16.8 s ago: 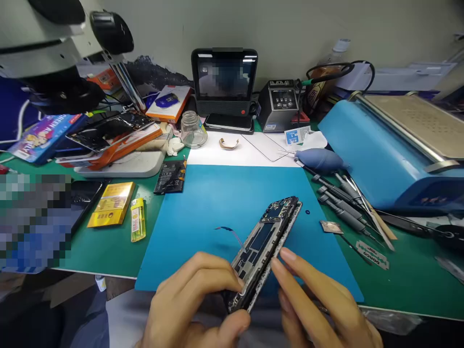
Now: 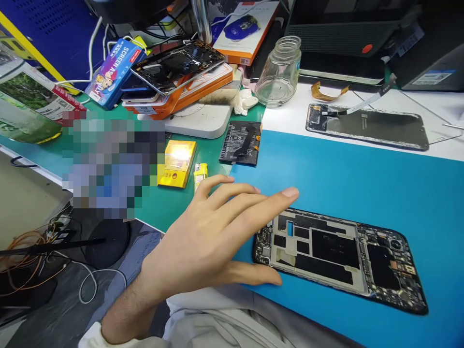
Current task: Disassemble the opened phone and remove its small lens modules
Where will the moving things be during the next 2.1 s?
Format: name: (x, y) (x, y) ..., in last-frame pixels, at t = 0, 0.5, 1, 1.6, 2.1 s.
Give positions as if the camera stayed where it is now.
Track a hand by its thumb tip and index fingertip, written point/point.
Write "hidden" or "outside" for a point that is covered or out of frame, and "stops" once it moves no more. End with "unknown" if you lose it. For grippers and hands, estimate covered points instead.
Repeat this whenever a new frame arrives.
opened phone chassis: (337, 258) (369, 266) (404, 245) hidden hidden
left hand: (286, 279)/(289, 194) (292, 279)/(285, 210) (301, 236)/(312, 216) unknown

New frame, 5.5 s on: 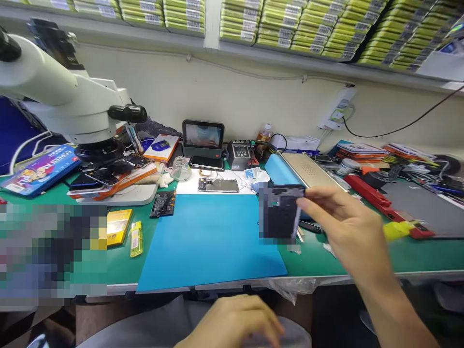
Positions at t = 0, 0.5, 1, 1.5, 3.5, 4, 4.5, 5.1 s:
opened phone chassis: hidden (219, 223) (213, 239) (213, 239) (213, 239) (213, 239) (213, 239) (217, 233)
white tissue: hidden hidden hidden hidden hidden (234, 299) (294, 249) (286, 236)
left hand: outside/(281, 347) (105, 246)/(123, 249) (144, 231)/(150, 242) (173, 201)/(170, 196) unknown

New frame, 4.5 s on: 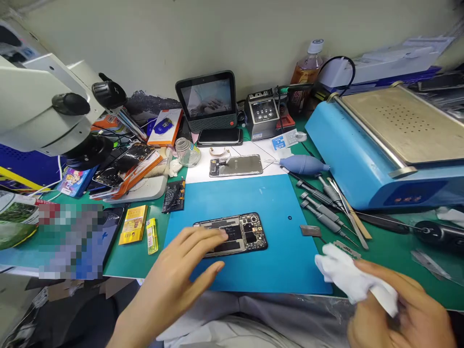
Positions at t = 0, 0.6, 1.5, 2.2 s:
opened phone chassis: (230, 235) (232, 233) (198, 224) (198, 229)
white tissue: (353, 276) (339, 250) hidden hidden
left hand: (220, 262)/(229, 237) (229, 247)/(226, 214) (174, 211)/(217, 213) (176, 211)/(218, 212)
right hand: (362, 277)/(352, 267) (347, 251)/(337, 241) (315, 169)/(311, 145) unknown

